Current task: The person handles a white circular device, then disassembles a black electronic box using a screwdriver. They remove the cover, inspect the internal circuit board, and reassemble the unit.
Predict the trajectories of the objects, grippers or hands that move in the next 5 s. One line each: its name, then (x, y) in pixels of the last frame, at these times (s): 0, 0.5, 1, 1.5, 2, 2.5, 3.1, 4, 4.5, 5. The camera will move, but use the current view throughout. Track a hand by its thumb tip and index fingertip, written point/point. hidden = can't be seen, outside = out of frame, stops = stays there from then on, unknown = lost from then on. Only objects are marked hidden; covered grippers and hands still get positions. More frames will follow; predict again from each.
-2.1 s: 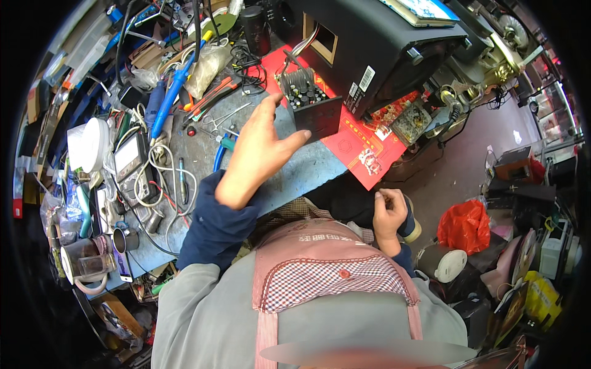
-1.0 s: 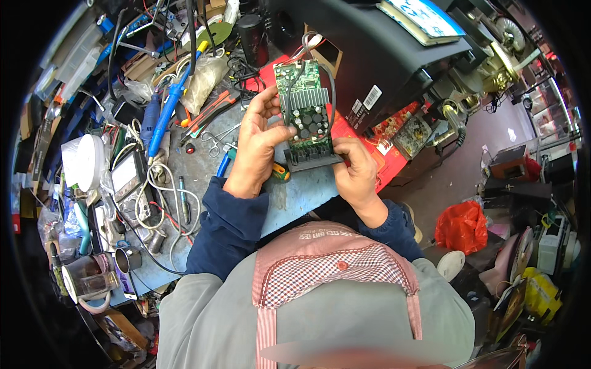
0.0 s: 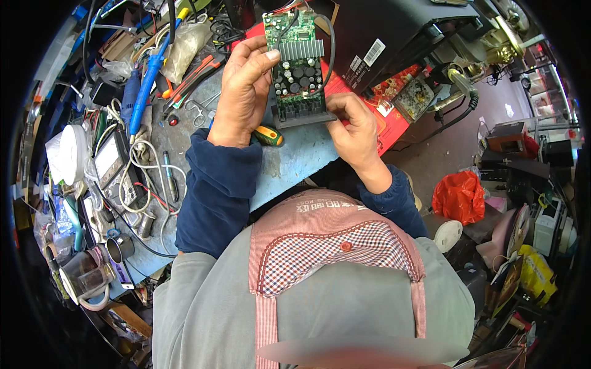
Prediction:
amplifier circuit board with heatsink: (295, 63) (293, 61) (292, 65) (289, 69) (291, 70) (290, 69) (290, 69) (290, 69) (287, 64) (275, 54)
black plastic panel with bracket: (305, 119) (300, 118) (291, 116) (289, 113) (292, 111) (293, 112) (293, 112) (293, 112) (288, 95) (238, 96)
green power supply board with yellow transformer: hidden hidden outside outside outside outside outside (371, 139) (376, 134) (370, 82)
left hand: (271, 51)/(274, 35) (263, 49)/(273, 35) (278, 53)/(283, 43) (282, 58)/(287, 62) outside outside (135, 49)/(144, 11) (285, 122)/(225, 69) (298, 100)/(261, 71) (252, 97)/(241, 60)
right hand: (332, 117)/(330, 107) (328, 116)/(327, 106) (319, 121)/(321, 113) (312, 121)/(316, 114) (309, 117)/(314, 111) (310, 117)/(314, 111) (320, 115)/(326, 108) (349, 177)/(362, 137) (355, 174)/(359, 131) (351, 144)/(356, 82)

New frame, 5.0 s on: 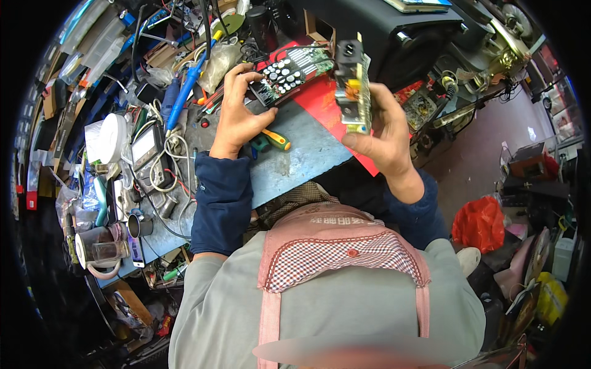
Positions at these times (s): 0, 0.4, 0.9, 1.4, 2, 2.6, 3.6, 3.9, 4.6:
amplifier circuit board with heatsink: (290, 73) (275, 82) (292, 74) (308, 66) (281, 59) (307, 59) (289, 64) (282, 62) (282, 69)
black plastic panel with bracket: (258, 104) (256, 102) (269, 98) (265, 96) (251, 99) (260, 96) (243, 100) stops
green power supply board with yellow transformer: (353, 87) (290, 43) (340, 47) (317, 98) (286, 84) (303, 92) (284, 98) stops
left hand: (271, 108)/(262, 77) (272, 110)/(253, 62) (273, 100)/(260, 69) (243, 71)/(260, 87) (241, 69)/(264, 89) (239, 69)/(261, 88) (237, 70)/(264, 78) stops
right hand: (340, 139)/(348, 91) (289, 89)/(294, 52) (317, 99)/(342, 42) (346, 113)/(336, 72) (323, 89)/(299, 56) (322, 111)/(318, 84) (310, 87)/(308, 85) (298, 91)/(306, 80) (299, 90)/(305, 76)

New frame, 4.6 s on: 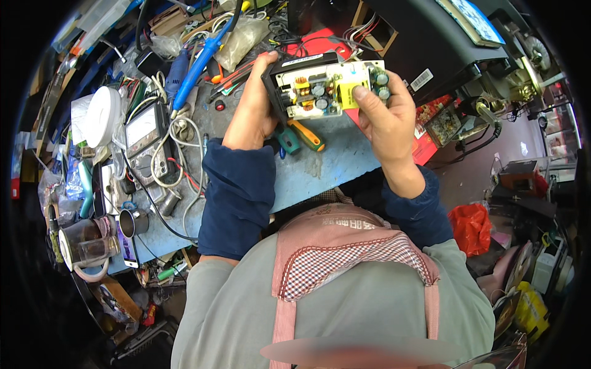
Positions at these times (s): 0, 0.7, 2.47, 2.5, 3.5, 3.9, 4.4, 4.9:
amplifier circuit board with heatsink: (329, 60) (333, 70) (327, 25) (324, 21) (314, 33) (319, 34) (324, 45) (321, 49)
black plastic panel with bracket: (276, 88) (257, 77) (259, 62) (263, 63) (270, 75) (279, 76) (291, 88) (294, 92)
green power supply board with yellow transformer: (332, 89) (355, 127) (355, 117) stops
left hand: (272, 52)/(303, 66) (220, 61)/(248, 59) (267, 84)/(227, 41) (272, 85)/(232, 40) (296, 86)/(259, 36) (306, 88)/(266, 37) (310, 101)/(266, 46) (315, 102)/(268, 56)
right hand: (355, 90)/(358, 75) (360, 150)/(388, 126) (357, 15)/(363, 15) (354, 14)/(360, 12) (336, 32)/(346, 24) (327, 35)/(340, 19) (325, 50)/(337, 31) (319, 53)/(336, 33)

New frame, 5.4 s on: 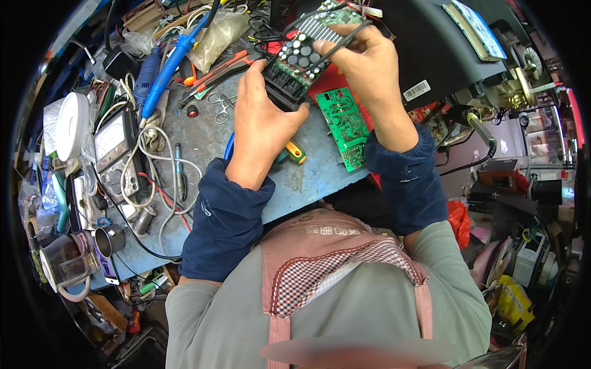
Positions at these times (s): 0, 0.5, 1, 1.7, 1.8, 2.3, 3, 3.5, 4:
amplifier circuit board with heatsink: (309, 48) (312, 49) (308, 49) (305, 48) (304, 52) (308, 49) (320, 61) (314, 68) (310, 74)
black plastic panel with bracket: (281, 97) (283, 98) (281, 98) (281, 98) (282, 100) (291, 99) (298, 113) (305, 123) (297, 121)
green power supply board with yellow transformer: (344, 127) (344, 127) (344, 127) (344, 127) (344, 127) (344, 127) (344, 127) (344, 127) (355, 133)
left hand: (301, 103)/(262, 60) (304, 103)/(263, 58) (302, 103)/(262, 58) (303, 103)/(259, 57) (303, 103)/(261, 58) (308, 110)/(272, 65) (297, 77)/(288, 59) (305, 80)/(307, 72) (296, 82)/(296, 84)
right hand: (314, 47)/(328, 31) (324, 46)/(343, 29) (315, 45)/(329, 27) (313, 43)/(329, 26) (312, 46)/(328, 28) (312, 49)/(323, 29) (326, 53)/(353, 33) (317, 55)/(331, 37) (338, 174)/(366, 137)

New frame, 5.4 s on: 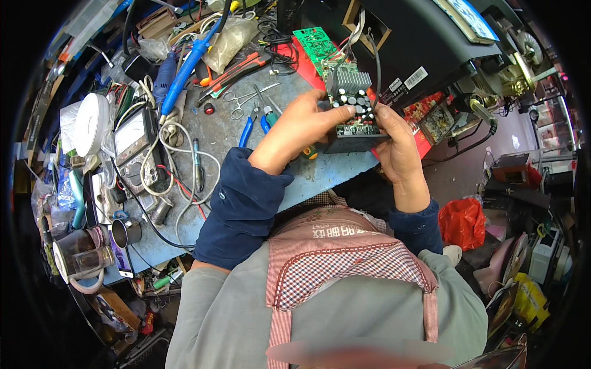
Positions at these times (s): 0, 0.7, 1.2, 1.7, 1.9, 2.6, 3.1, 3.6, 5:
amplifier circuit board with heatsink: (351, 97) (366, 88) (373, 80) (377, 68) (374, 57) (375, 72) (375, 82) (374, 71) (367, 60)
black plastic panel with bracket: (356, 143) (364, 143) (372, 140) hidden hidden hidden (381, 132) (380, 124) (369, 116)
green power supply board with yellow transformer: (317, 49) (317, 49) (317, 49) (317, 49) (317, 49) (325, 51) outside outside outside
left hand: (357, 110)/(343, 104) (362, 109)/(367, 89) (376, 111)/(372, 87) (363, 110)/(363, 90) (370, 105)/(370, 87) (384, 98)/(379, 75) (379, 107)/(376, 88) (384, 109)/(371, 87) (364, 95)/(354, 67)
right hand: (382, 108)/(362, 100) (375, 122)/(378, 91) (369, 108)/(366, 79) (283, 123)/(265, 106) (266, 96)/(255, 90) (322, 64)/(319, 33) outside outside (380, 93)/(372, 78)

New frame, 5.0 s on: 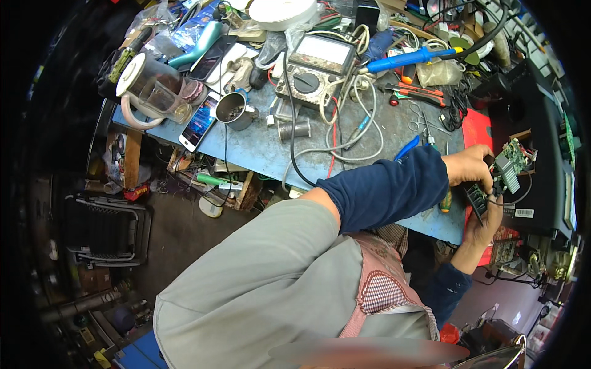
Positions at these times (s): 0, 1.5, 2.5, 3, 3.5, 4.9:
amplifier circuit board with heatsink: (503, 171) (489, 171) (495, 182) (490, 170) (486, 165) (492, 159)
black plastic panel with bracket: (475, 207) (459, 200) (463, 206) (462, 199) (457, 195) (464, 185)
black cylindrical bottle: (488, 91) (488, 91) (501, 105) (490, 109) hidden hidden
clear plastic bag with beige contents: (439, 73) (439, 73) (439, 73) (427, 66) (431, 30) (457, 85)
left hand: (488, 192)/(493, 167) (483, 93)/(476, 66) (488, 113)/(484, 96) (449, 82)/(447, 67) (421, 21)/(422, 16) unknown
right hand: (492, 199)/(494, 184) (485, 187)/(486, 177) (491, 197)/(493, 182) (485, 185)/(486, 175) (484, 180)/(484, 171) (488, 173)/(486, 166)

